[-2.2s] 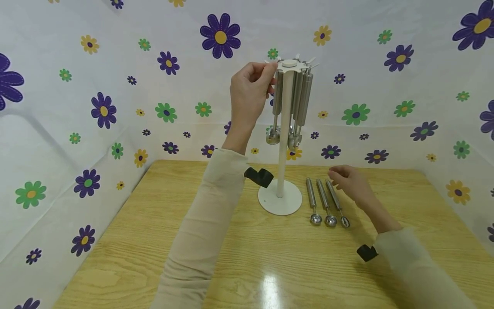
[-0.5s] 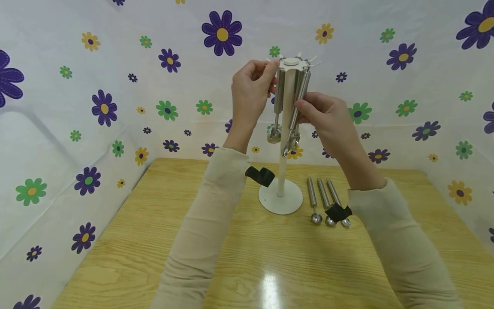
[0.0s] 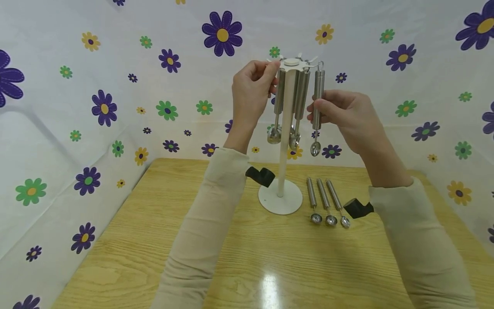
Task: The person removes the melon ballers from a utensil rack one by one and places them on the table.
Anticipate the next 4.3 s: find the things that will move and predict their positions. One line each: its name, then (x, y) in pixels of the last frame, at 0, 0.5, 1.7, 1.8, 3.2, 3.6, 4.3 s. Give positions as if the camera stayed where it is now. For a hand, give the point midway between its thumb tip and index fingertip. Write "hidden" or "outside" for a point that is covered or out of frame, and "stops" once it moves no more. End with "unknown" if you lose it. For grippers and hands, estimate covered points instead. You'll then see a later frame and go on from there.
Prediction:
small steel melon baller: (317, 109) (330, 119) (322, 168) (320, 171) (330, 192) (342, 194) (357, 199)
right hand: (310, 105) (323, 115) (317, 159) (315, 163) (324, 181) (336, 183) (349, 186)

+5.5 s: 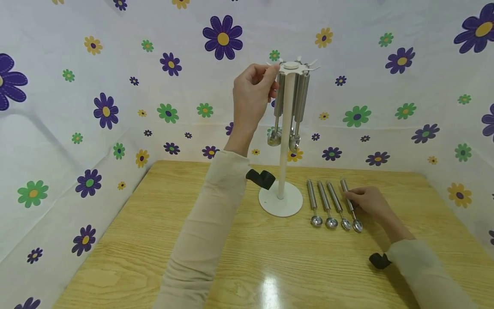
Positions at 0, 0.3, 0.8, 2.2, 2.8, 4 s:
right hand: (342, 193) (342, 194) (341, 195) (338, 168) (323, 122) (297, 109)

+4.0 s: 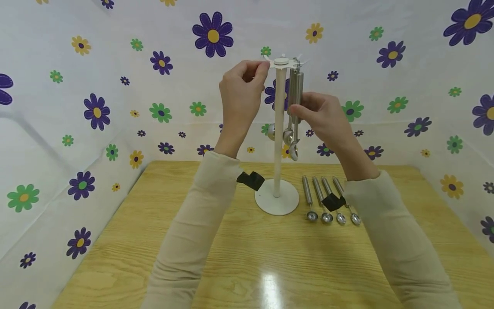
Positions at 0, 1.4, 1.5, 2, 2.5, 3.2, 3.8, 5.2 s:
large steel melon baller: (297, 112) (316, 117) (318, 116) (321, 149) (326, 176) (326, 192) (349, 193) (361, 198)
right hand: (288, 105) (307, 113) (309, 113) (313, 142) (317, 165) (315, 179) (337, 179) (350, 186)

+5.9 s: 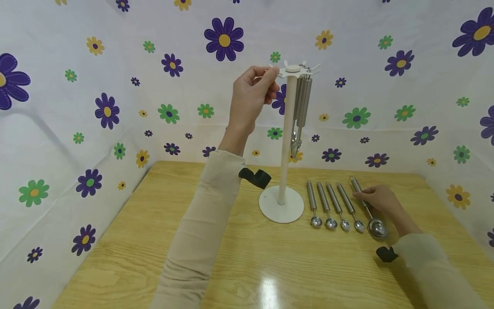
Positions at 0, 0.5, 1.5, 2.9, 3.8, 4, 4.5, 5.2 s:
large steel melon baller: (303, 113) (303, 113) (303, 113) (307, 117) (328, 124) (330, 134) (325, 163) (329, 183)
right hand: (354, 195) (357, 192) (331, 149) (299, 115) (319, 120) (321, 130) (317, 155) (320, 172)

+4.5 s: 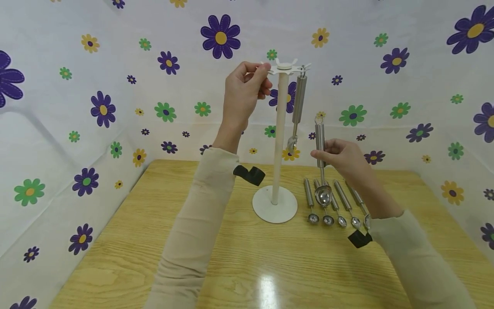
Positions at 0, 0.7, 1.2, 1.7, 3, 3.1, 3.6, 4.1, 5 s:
large steel melon baller: (321, 160) (326, 180) (341, 188) (363, 190) (382, 200) (381, 200) (375, 200) (374, 201) (370, 192)
right hand: (314, 153) (317, 170) (331, 175) (352, 176) (371, 185) (370, 186) (364, 188) (363, 193) (352, 170)

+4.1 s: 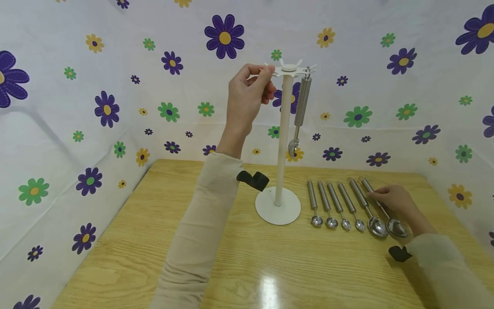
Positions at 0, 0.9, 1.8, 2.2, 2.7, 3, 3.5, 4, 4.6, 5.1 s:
large steel melon baller: (300, 112) (300, 112) (300, 112) (305, 111) (313, 117) (318, 120) (331, 126) (338, 158) (359, 182) (385, 189)
left hand: (271, 74) (272, 74) (286, 69) (285, 72) (276, 72) (272, 71) stops
right hand: (367, 195) (356, 171) (314, 113) (301, 107) (305, 117) (309, 119) (320, 123) (327, 150) (348, 172) (374, 178)

